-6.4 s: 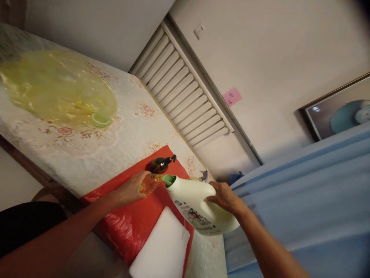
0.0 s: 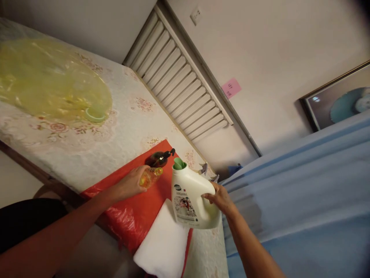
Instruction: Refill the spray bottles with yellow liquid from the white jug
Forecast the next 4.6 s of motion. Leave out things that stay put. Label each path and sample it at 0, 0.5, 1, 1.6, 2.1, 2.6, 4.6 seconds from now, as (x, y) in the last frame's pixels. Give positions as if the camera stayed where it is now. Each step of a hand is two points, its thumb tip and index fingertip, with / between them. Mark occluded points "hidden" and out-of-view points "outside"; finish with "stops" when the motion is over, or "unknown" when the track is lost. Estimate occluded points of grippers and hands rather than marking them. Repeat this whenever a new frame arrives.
white jug with green spout: (193, 198) (188, 184) (171, 175) (161, 171) stops
clear yellow spray bottle: (149, 177) (147, 172) (126, 168) (138, 208) (151, 212) stops
grey and pink spray head with tube: hidden hidden hidden hidden (183, 190) (183, 190) (198, 184)
left hand: (144, 186)/(152, 169) (149, 179)/(150, 164) (134, 174)/(121, 157) (140, 215)/(136, 192) (154, 219)/(150, 197) (156, 217)/(151, 194) (153, 219)/(151, 197)
right hand: (203, 195)/(204, 191) (202, 188)/(202, 180) (185, 184)/(187, 176) (176, 184)/(181, 175) (199, 225)/(198, 224) (191, 240)/(190, 237) (200, 191)/(198, 193)

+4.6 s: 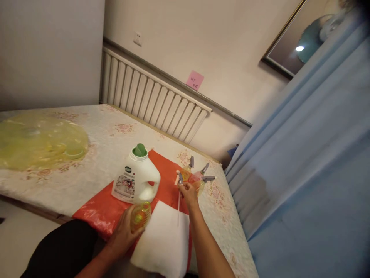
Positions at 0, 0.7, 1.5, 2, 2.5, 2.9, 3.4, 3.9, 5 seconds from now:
grey and pink spray head with tube: (180, 178) (178, 181) (153, 195) (149, 201) (151, 202) (150, 200) stops
right hand: (180, 184)/(180, 187) (170, 186)/(173, 181) (148, 201)/(149, 196) (146, 207)/(145, 203) (144, 206)/(142, 205) (145, 207)/(143, 204) (143, 208)/(149, 203) (144, 206)/(146, 203) (142, 209)/(148, 204)

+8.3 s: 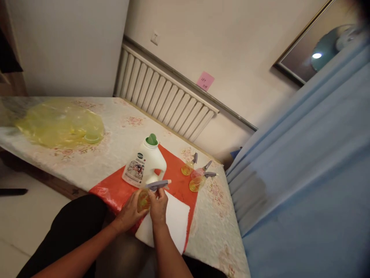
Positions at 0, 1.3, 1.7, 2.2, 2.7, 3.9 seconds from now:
clear yellow spray bottle: (145, 199) (181, 184) (190, 176) (190, 172) hidden (191, 175)
grey and pink spray head with tube: (157, 185) (187, 172) (194, 166) (195, 162) hidden (198, 166)
left hand: (147, 205)/(145, 189) (179, 190)/(175, 176) (188, 182)/(185, 171) (189, 177)/(187, 169) unknown
right hand: (150, 191)/(151, 188) (183, 212)/(179, 210) (183, 212)/(178, 211) unknown

